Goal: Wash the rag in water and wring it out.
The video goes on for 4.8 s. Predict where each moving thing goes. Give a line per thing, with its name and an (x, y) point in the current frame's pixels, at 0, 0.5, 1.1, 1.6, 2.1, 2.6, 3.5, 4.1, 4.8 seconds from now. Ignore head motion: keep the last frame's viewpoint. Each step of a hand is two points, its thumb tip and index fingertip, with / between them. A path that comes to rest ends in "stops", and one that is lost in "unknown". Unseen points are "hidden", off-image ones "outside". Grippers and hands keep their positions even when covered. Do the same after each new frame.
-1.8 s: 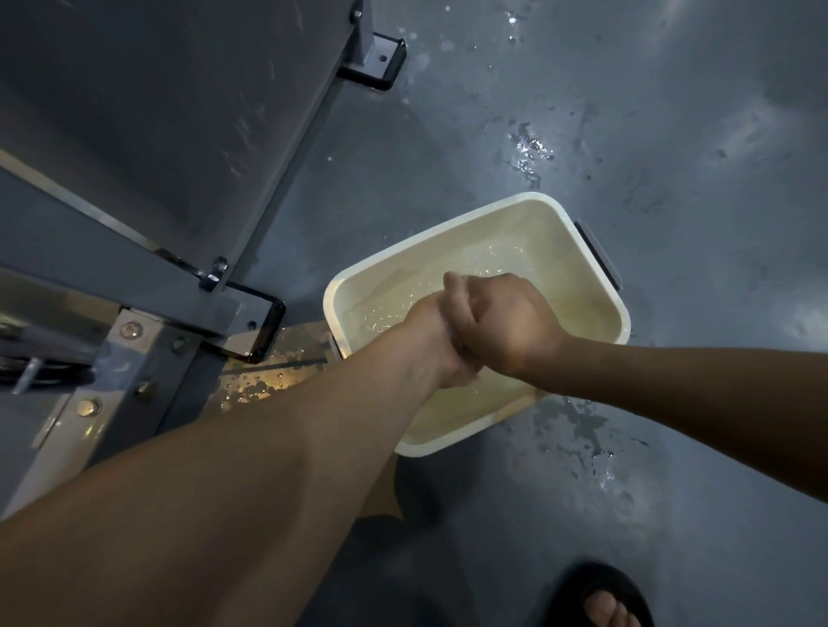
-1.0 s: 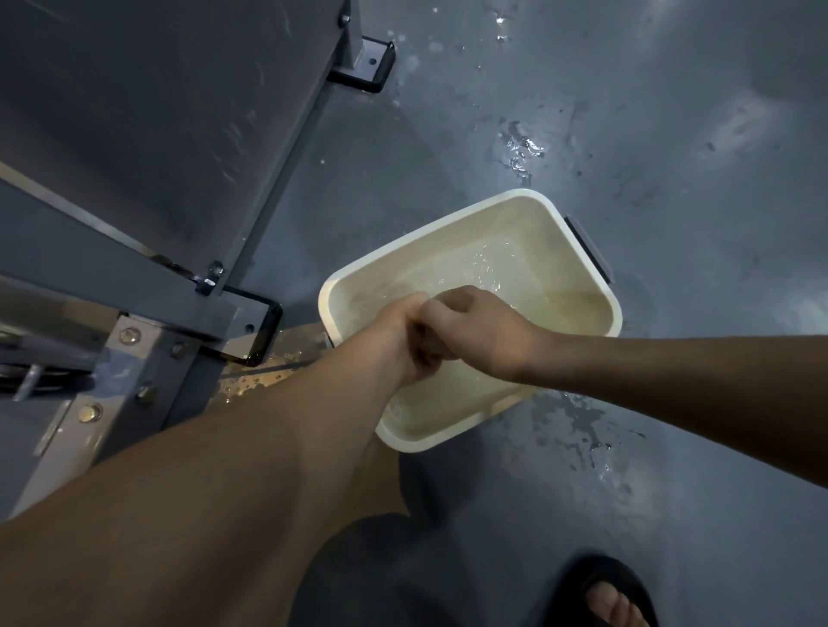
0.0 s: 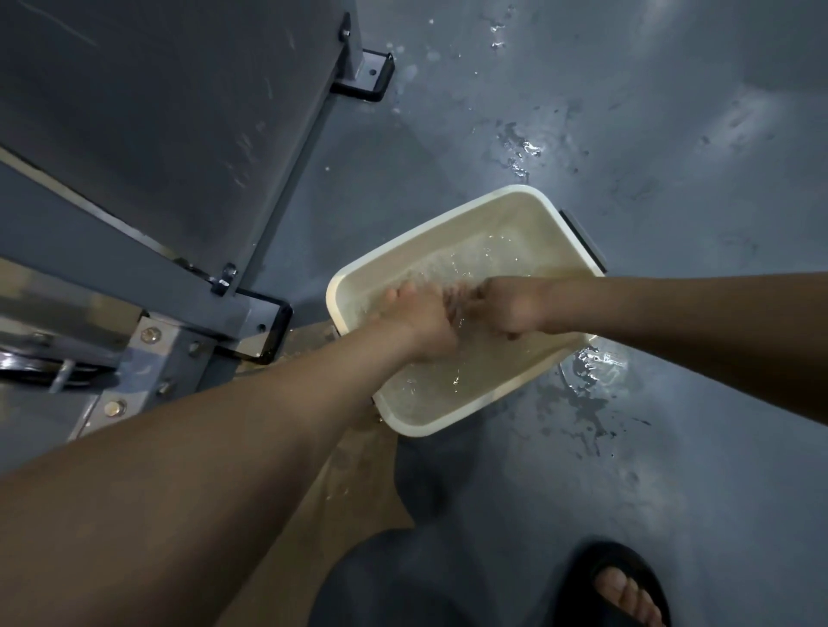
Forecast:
small pale pinkish-grey rag: (457, 303) (468, 295) (481, 307) (453, 304) hidden hidden hidden (469, 282) (460, 259)
left hand: (455, 339)/(439, 313) (460, 321)/(458, 297) (433, 339)/(469, 275) (433, 308)/(433, 305) (456, 352)/(452, 328) (446, 313)/(470, 267) (442, 316)/(446, 316) (448, 297)/(462, 260) (442, 262)/(441, 226)
right hand: (467, 313)/(474, 331) (476, 285)/(477, 291) (483, 308)/(455, 304) (449, 318)/(476, 316) (454, 288)/(465, 282) (453, 339)/(477, 319) (458, 290)/(462, 292) (461, 335)/(487, 305) (448, 308)/(467, 287)

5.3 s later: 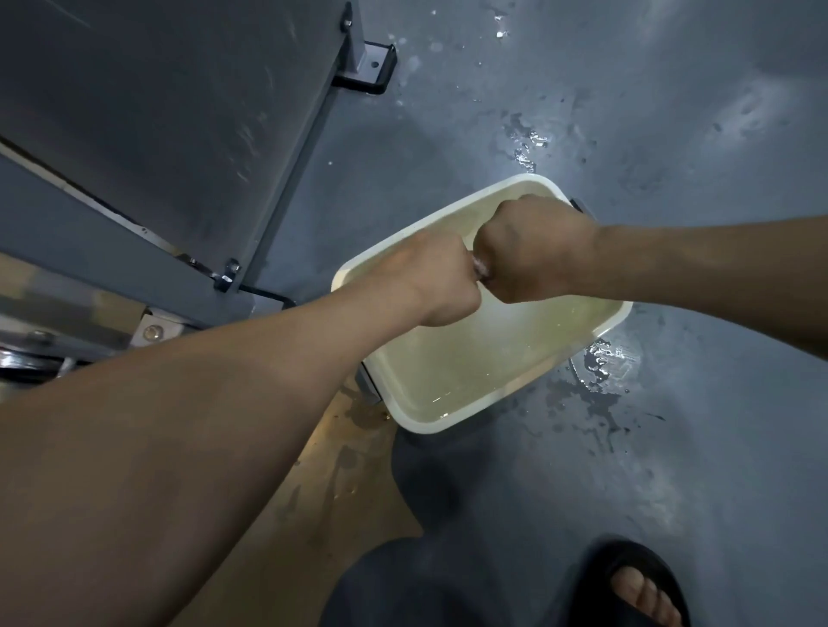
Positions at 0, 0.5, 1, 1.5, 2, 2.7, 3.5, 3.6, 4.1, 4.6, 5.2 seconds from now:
small pale pinkish-grey rag: (479, 268) (486, 268) (494, 268) (475, 291) (481, 283) (490, 270) hidden hidden hidden hidden hidden
left hand: (452, 275)/(454, 290) (532, 322)/(493, 294) (463, 291)/(484, 245) (467, 284)/(449, 310) (475, 316)/(459, 296) (473, 265)/(455, 284) unknown
right hand: (472, 259)/(512, 267) (473, 235)/(516, 244) (504, 319)/(533, 284) (490, 284)/(506, 292) (464, 269)/(488, 274) (510, 281)/(511, 293) unknown

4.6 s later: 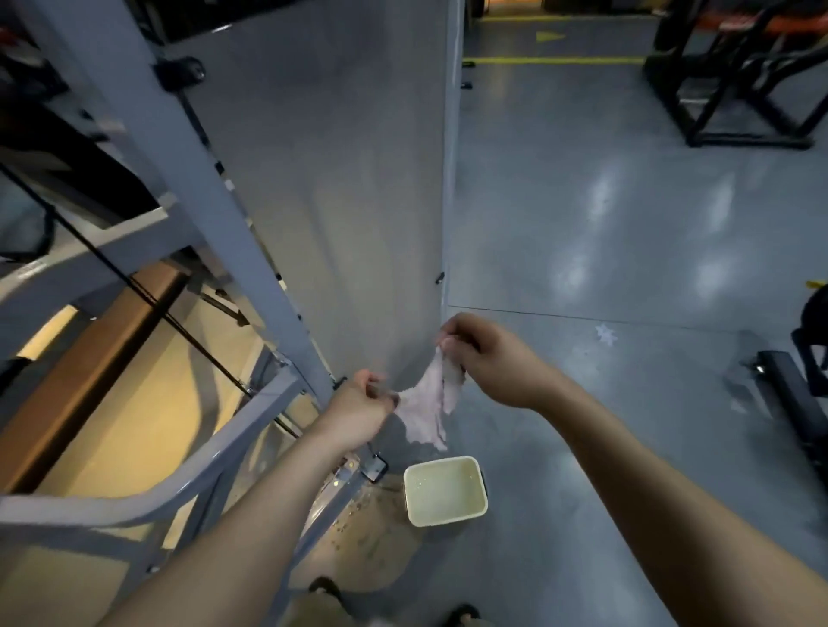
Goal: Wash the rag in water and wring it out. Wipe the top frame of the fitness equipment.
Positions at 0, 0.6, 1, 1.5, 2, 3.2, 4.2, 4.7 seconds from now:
small pale pinkish-grey rag: (428, 401) (391, 337) (358, 317) (377, 257) (310, 124) outside outside outside
left hand: (393, 396)/(391, 381) (348, 297)/(370, 315) (338, 300)/(329, 277) (359, 253)/(371, 244) (292, 102)/(310, 121) unknown
right hand: (452, 338)/(442, 345) (426, 250)/(427, 262) (367, 286)/(370, 290) (368, 240)/(381, 239) (313, 127)/(305, 82) outside outside outside

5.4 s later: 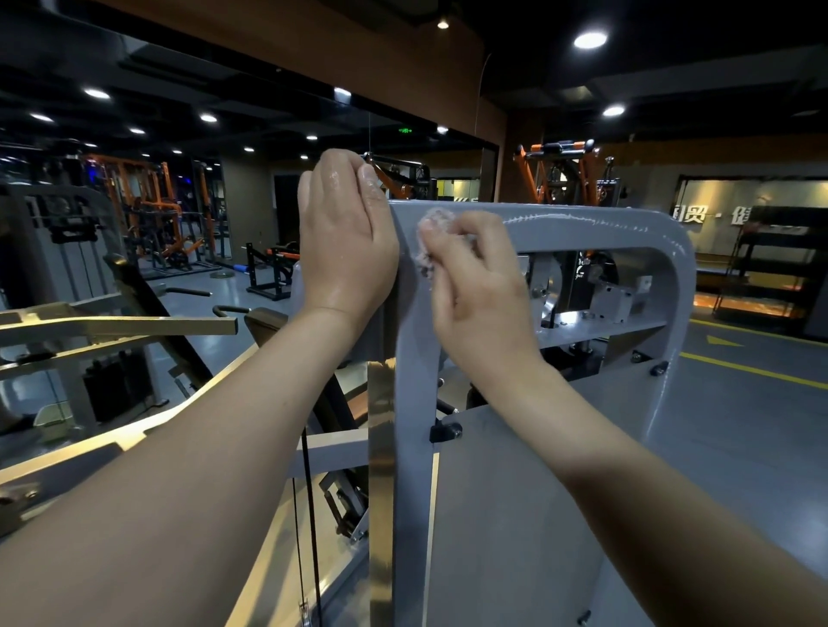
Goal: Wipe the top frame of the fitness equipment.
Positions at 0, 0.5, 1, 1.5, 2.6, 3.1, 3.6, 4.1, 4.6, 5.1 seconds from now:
small pale pinkish-grey rag: (433, 242) (445, 250) (453, 249) (434, 299) (452, 255) (479, 224) (487, 222) (482, 237) (531, 230) (543, 249)
left hand: (359, 171)/(369, 187) (358, 173)/(367, 192) (360, 173)/(368, 190) (360, 175)/(368, 191) (374, 170)/(376, 184) (374, 170)/(376, 187) (378, 172)/(377, 188) (384, 176)/(380, 192) (393, 174)/(384, 187) (495, 213)/(483, 215)
right hand: (445, 262)/(432, 229) (454, 278)/(444, 251) (471, 266)/(458, 244) (456, 268)/(449, 252) (463, 257)/(452, 219) (488, 226)/(485, 204) (493, 238)/(487, 212) (492, 250)/(487, 225) (536, 239)/(530, 220) (559, 273)/(552, 208)

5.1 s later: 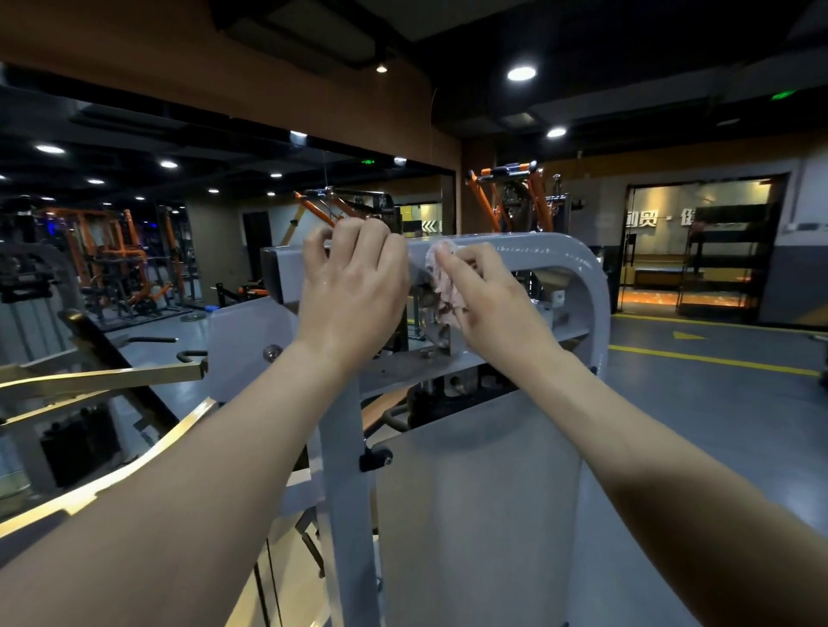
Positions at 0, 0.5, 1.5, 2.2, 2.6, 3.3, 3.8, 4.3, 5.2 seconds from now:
small pale pinkish-grey rag: (444, 278) (462, 273) (456, 298) (449, 307) (437, 308) (443, 294) (434, 255) (429, 261) (476, 266)
left hand: (387, 252)/(378, 254) (395, 259)/(382, 264) (405, 279)/(407, 266) (443, 309)/(399, 282) (417, 289)/(393, 286) (417, 280)/(416, 262) (396, 278)/(395, 279) (391, 280)/(389, 288) (397, 281)/(395, 277)
right hand: (462, 298)/(444, 242) (485, 260)/(485, 246) (461, 280)/(455, 274) (452, 285)/(428, 286) (443, 309)/(438, 268) (442, 300)/(454, 279) (436, 287)/(426, 253) (436, 270)/(435, 246) (487, 272)/(494, 229)

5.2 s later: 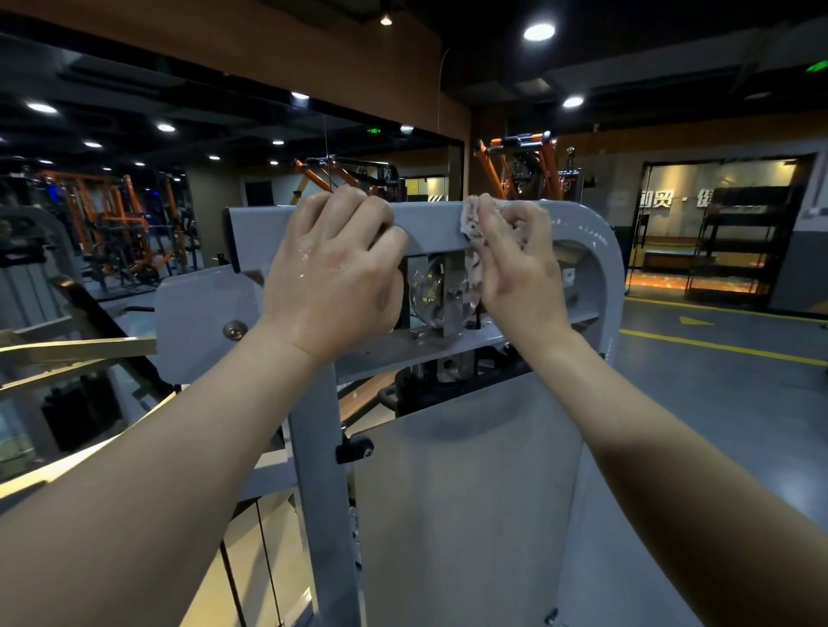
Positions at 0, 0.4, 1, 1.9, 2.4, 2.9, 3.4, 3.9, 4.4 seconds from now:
small pale pinkish-grey rag: (476, 235) (464, 231) (493, 218) (517, 221) (532, 225) (551, 224) (579, 222) (552, 227) (584, 251)
left hand: (379, 250)/(377, 245) (381, 249)/(377, 244) (383, 255)/(374, 249) (484, 216)/(479, 213) (497, 190)/(482, 175) (510, 183)/(492, 168) (536, 167)/(508, 158) (538, 172)/(507, 165) (538, 172)/(506, 165)
right hand: (488, 243)/(498, 192) (480, 246)/(475, 209) (498, 230)/(499, 207) (519, 250)/(525, 206) (539, 245)/(530, 217) (559, 243)/(555, 217) (580, 237)/(579, 220) (561, 251)/(560, 223) (598, 251)/(598, 232)

